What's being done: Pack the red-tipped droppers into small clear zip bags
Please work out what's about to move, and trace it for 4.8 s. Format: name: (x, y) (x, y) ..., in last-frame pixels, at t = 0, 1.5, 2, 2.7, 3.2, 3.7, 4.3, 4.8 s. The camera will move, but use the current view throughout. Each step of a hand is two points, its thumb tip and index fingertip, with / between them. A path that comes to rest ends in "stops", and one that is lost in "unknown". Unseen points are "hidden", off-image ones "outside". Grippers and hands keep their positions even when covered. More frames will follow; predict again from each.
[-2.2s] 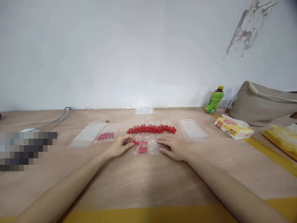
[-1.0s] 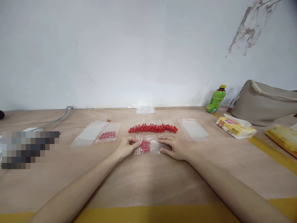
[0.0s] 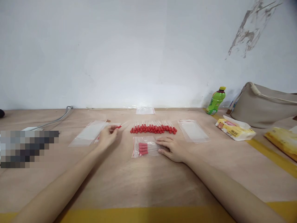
small clear zip bag: (146, 147) (147, 147) (148, 146) (145, 150) (145, 150) (144, 149) (144, 150) (137, 154)
red-tipped dropper: (123, 125) (140, 140) (143, 140) hidden hidden hidden hidden hidden
left hand: (119, 129)/(119, 129) (136, 141)/(136, 136) (139, 142)/(140, 140) (135, 157)/(131, 152) (136, 158)/(132, 157) (139, 156)/(134, 157) (144, 154)/(143, 151) (134, 166)/(137, 150)
right hand: (160, 151)/(155, 143) (160, 151)/(156, 142) (160, 151)/(156, 142) (159, 150)/(157, 144) (152, 161)/(152, 160) (153, 160)/(154, 161) (154, 160)/(145, 154) (152, 168)/(146, 162)

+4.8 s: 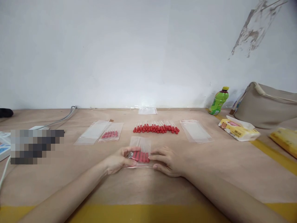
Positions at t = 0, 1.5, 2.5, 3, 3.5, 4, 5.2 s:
small clear zip bag: (140, 152) (118, 130) stops
small clear zip bag: hidden (192, 126) (161, 148) stops
red-tipped dropper: hidden hidden hidden (151, 123) (134, 143) (135, 149) (135, 149)
left hand: (137, 164)/(140, 149) (135, 153)/(139, 146) (159, 132)/(160, 128) (151, 123)/(153, 122) (123, 143)/(126, 146) (124, 146)/(128, 151) (125, 146)/(128, 150)
right hand: (154, 167)/(149, 160) (189, 127)/(186, 127) (161, 159)/(156, 145) unknown

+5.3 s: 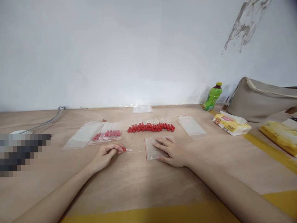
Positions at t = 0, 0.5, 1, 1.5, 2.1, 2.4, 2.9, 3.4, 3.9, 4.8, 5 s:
red-tipped dropper: (129, 150) (137, 151) (150, 149) (148, 148) (149, 149) (150, 152) stops
left hand: (118, 149)/(122, 153) (127, 148)/(131, 152) (144, 150)/(144, 147) (143, 148)/(141, 145) (144, 149)/(142, 147) (148, 153)/(146, 150) (143, 155)/(148, 148) (146, 151)/(150, 151) (149, 160)/(146, 142) (144, 158)/(142, 146) (141, 157)/(142, 150)

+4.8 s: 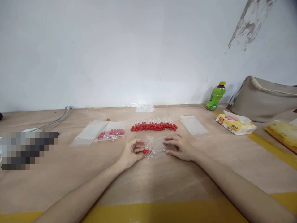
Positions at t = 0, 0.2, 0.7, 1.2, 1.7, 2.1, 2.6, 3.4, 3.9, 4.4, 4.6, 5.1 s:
small clear zip bag: (157, 147) (157, 146) (155, 145) (150, 143) (150, 142) (149, 142) (149, 142) (149, 142) (150, 142) (151, 142) (151, 142) (149, 139)
red-tipped dropper: (151, 151) (151, 151) (151, 150) (148, 149) (150, 148) (150, 148) (150, 148) (150, 148) (150, 148) (150, 148) (150, 148) (148, 145)
red-tipped dropper: hidden hidden hidden hidden hidden (138, 123) (128, 129) (124, 143) (141, 143) (143, 142) (144, 142) (146, 142)
left hand: (146, 156)/(144, 144) (144, 155)/(144, 149) (148, 147)/(145, 149) (139, 142)/(136, 145) (138, 139)/(134, 138) (141, 127)/(139, 124) (122, 130)/(122, 130) (117, 143)/(118, 142) (137, 143)/(135, 141) (139, 143)/(141, 143) (142, 142)/(140, 143) (138, 139)/(135, 142)

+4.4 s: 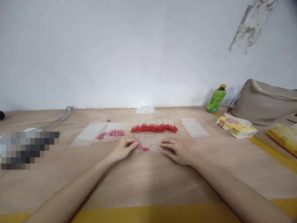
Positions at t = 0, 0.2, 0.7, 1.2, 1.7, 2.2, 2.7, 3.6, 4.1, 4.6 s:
red-tipped dropper: hidden hidden hidden hidden (137, 124) (134, 118) (116, 142) (142, 142) (146, 144) (147, 145)
left hand: (139, 144)/(141, 145) (142, 144)/(140, 145) (138, 140)/(135, 143) (139, 142)/(135, 145) (141, 128)/(138, 129) (130, 124)/(129, 127) (107, 144)/(107, 143) (137, 140)/(137, 141) (139, 138)/(136, 142) (139, 138)/(135, 140)

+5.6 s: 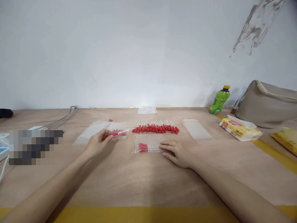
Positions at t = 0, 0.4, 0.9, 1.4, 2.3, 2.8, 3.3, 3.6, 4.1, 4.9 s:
red-tipped dropper: (120, 132) (120, 142) (139, 141) (142, 141) (145, 143) stops
red-tipped dropper: hidden hidden hidden hidden hidden hidden hidden (135, 128) (136, 126) (115, 142)
left hand: (115, 136)/(113, 135) (113, 142)/(112, 142) (135, 140)/(133, 137) (136, 139)/(134, 140) (138, 138)/(136, 141) (136, 139)/(134, 143) (135, 138)/(132, 139) (139, 131)/(136, 131) (136, 125)/(135, 127) (104, 145)/(104, 143)
right hand: (165, 155)/(159, 147) (165, 154)/(159, 147) (165, 155)/(159, 146) (165, 155)/(159, 146) (165, 155)/(159, 147) (165, 152)/(162, 144) (163, 162)/(157, 150) stops

